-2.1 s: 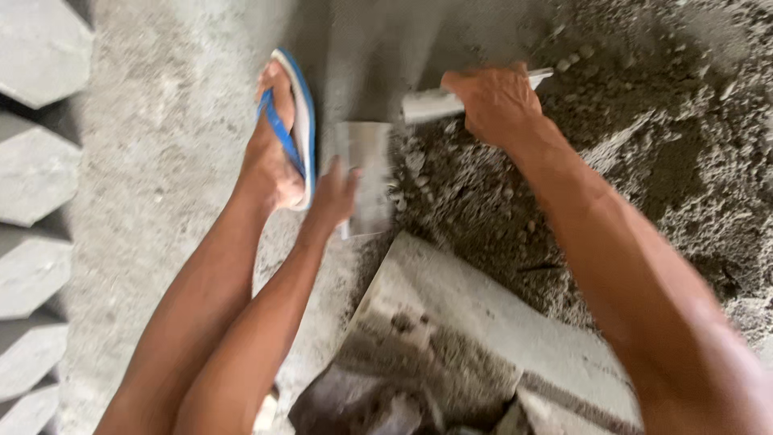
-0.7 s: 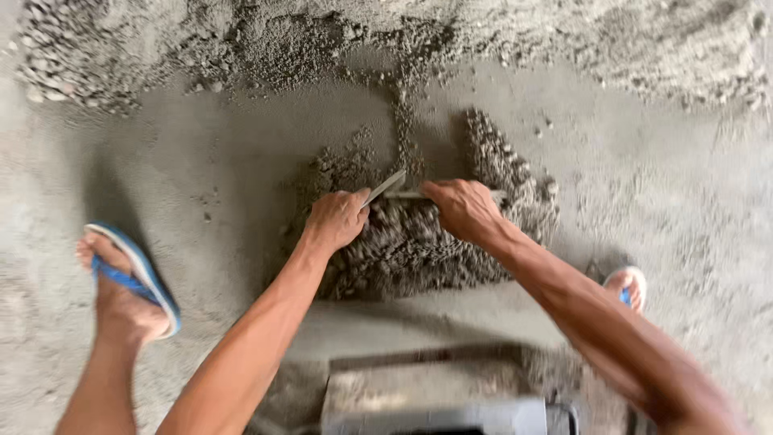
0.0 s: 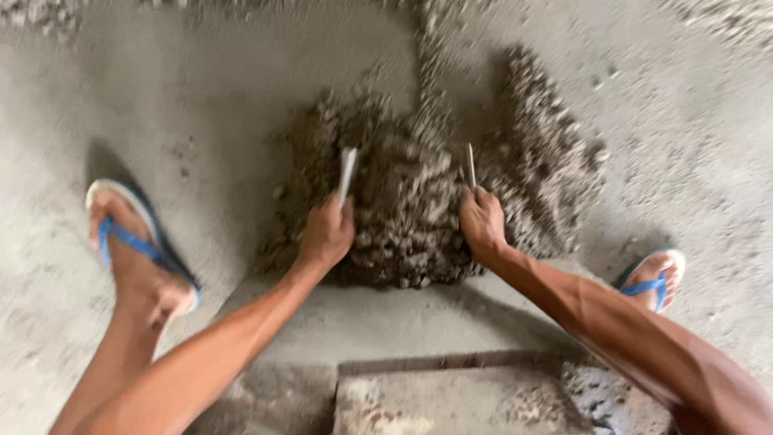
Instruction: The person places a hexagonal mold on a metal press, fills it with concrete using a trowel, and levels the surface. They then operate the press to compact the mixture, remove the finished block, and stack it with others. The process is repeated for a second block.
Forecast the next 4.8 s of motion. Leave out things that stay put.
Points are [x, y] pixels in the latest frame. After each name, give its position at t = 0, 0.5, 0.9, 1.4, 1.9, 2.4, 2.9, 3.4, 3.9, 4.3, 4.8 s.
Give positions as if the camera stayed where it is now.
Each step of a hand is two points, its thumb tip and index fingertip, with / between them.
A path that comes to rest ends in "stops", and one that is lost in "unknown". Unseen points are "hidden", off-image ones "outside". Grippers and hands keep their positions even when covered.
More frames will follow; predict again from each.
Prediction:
metal scraper plate: [347, 178] [361, 217] outside outside outside outside outside outside outside outside outside
metal scraper plate: [471, 172] [516, 167] [660, 279] outside outside outside outside outside outside outside outside
left hand: [349, 208]/[349, 218] [361, 277]/[368, 281] outside outside outside outside outside outside outside outside outside
right hand: [465, 194]/[462, 206] [513, 239]/[515, 242] outside/[618, 429] outside outside outside outside outside outside outside outside

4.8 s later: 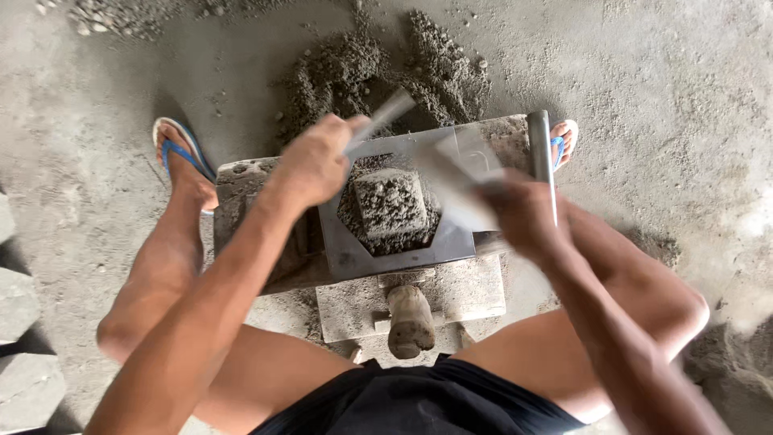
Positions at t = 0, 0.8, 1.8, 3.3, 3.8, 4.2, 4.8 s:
metal scraper plate: [379, 121] [379, 82] hidden [378, 111] stops
metal scraper plate: [457, 179] [407, 82] hidden [443, 92] stops
steel rod: [542, 169] [542, 169] [542, 169] [550, 185] [551, 183] [586, 197] [482, 228]
light wooden hexagonal tamper: hidden hidden outside [426, 190] [415, 190] [417, 194] [401, 209]
left hand: [347, 153]/[370, 131] [359, 93]/[362, 89] [158, 350]/[160, 350] [470, 195]/[436, 157] [461, 205]/[442, 169] [468, 207]/[444, 172] [375, 218]/[363, 184]
right hand: [484, 210]/[471, 203] [419, 93]/[424, 88] [111, 356]/[115, 370] [542, 174]/[560, 157] [552, 157]/[558, 142] [586, 150]/[575, 124] [468, 226]/[459, 230]

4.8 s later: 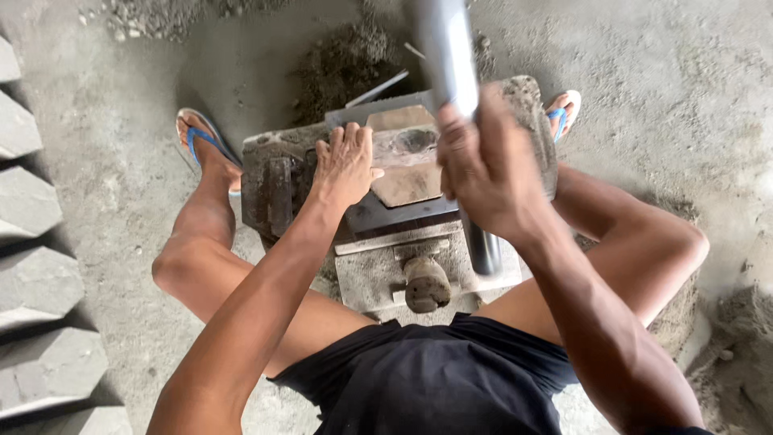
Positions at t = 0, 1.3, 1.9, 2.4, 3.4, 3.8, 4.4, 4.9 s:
steel rod: [460, 127] [433, 184] [484, 204] [480, 149] [537, 171] stops
light wooden hexagonal tamper: [399, 153] [403, 157] [405, 153] [410, 149] [141, 375] [241, 381] hidden hidden
left hand: [376, 170]/[363, 137] [378, 172]/[363, 142] [399, 175]/[384, 137] [429, 162]/[419, 121] [170, 359]/[129, 349] [243, 367]/[220, 358] [351, 165]/[333, 136] [581, 146]/[609, 113]
right hand: [442, 111]/[439, 128] [428, 177]/[423, 179] [473, 162]/[462, 190] [503, 174]/[501, 183] [160, 367]/[120, 346] [212, 378]/[185, 363] [430, 147]/[456, 113] [661, 175]/[676, 165]

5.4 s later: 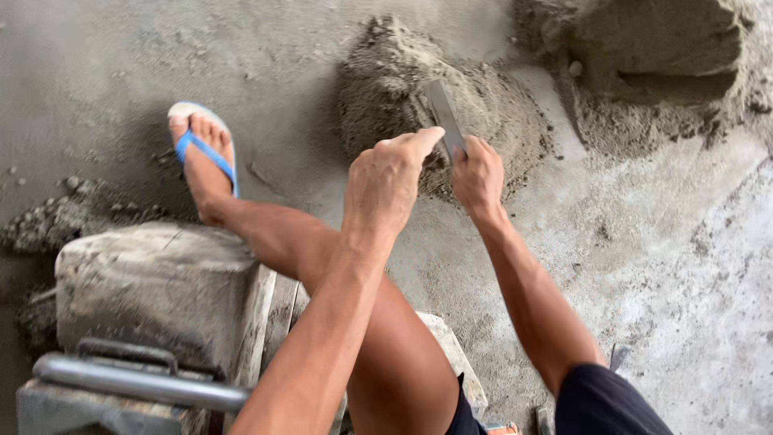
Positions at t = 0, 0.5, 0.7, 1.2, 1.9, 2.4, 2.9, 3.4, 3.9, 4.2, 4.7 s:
rectangular steel trowel: [446, 121] [461, 221] [473, 209] [405, 130] outside outside outside outside outside outside outside
left hand: [427, 149]/[442, 138] [516, 147]/[493, 142] [505, 135]/[479, 133] [252, 181]/[252, 145] outside outside outside outside outside outside outside
right hand: [458, 155]/[468, 154] [435, 224]/[445, 225] [449, 200]/[463, 207] [402, 149]/[417, 136] outside outside outside outside outside outside outside

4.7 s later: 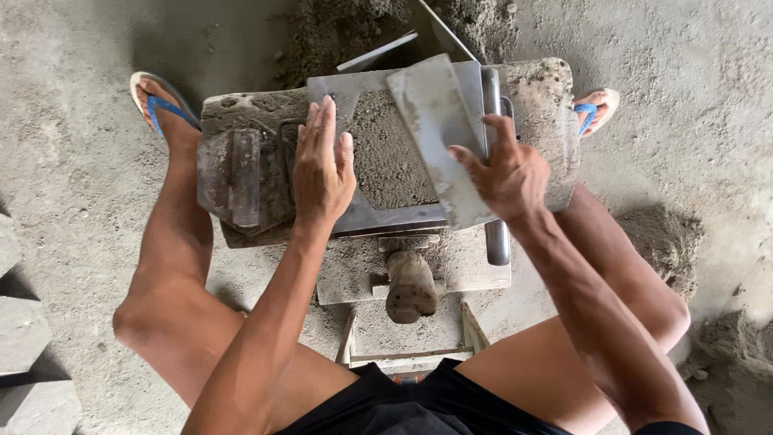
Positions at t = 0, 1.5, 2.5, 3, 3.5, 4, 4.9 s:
dark hexagonal press plate with handle: [245, 176] [245, 176] [245, 176] [245, 176] [245, 176] [264, 175] [314, 160]
rectangular steel trowel: [447, 139] [413, 143] outside [737, 325] [699, 296] stops
left hand: [343, 134]/[331, 99] [286, 144]/[263, 144] outside [756, 248]/[763, 232] [488, 201]/[483, 145] [239, 160]/[216, 166] [352, 167]/[318, 143]
right hand: [451, 153]/[482, 128] [393, 169]/[398, 184] outside [736, 306]/[738, 303] [530, 116]/[470, 97] [313, 163]/[314, 167] [525, 170]/[532, 152]

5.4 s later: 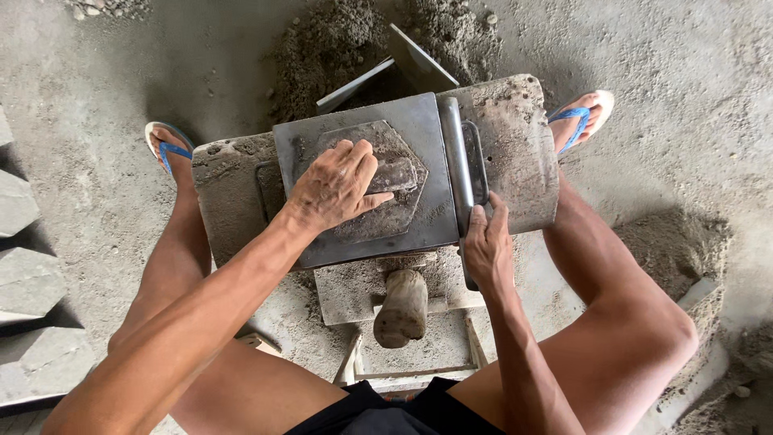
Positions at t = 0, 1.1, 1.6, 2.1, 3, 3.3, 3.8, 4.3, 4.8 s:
steel rod: [461, 187] [389, 206] [382, 229] [386, 219] [400, 219] [407, 217] [407, 155] [408, 145] [391, 176]
dark hexagonal press plate with handle: [368, 181] [366, 173] [377, 168] [374, 167] [370, 176] [371, 177] [378, 178] [378, 167] [370, 171]
left hand: [392, 196]/[364, 171] [358, 254]/[297, 164] [359, 257]/[293, 175] [361, 256]/[295, 173] stops
right hand: [480, 206]/[488, 193] [351, 219]/[360, 227] [345, 222]/[359, 230] [349, 218]/[361, 236] [374, 214]/[377, 237] [380, 218]/[390, 242] [288, 265]/[313, 227] [341, 230]/[347, 235] [356, 224]/[359, 234]

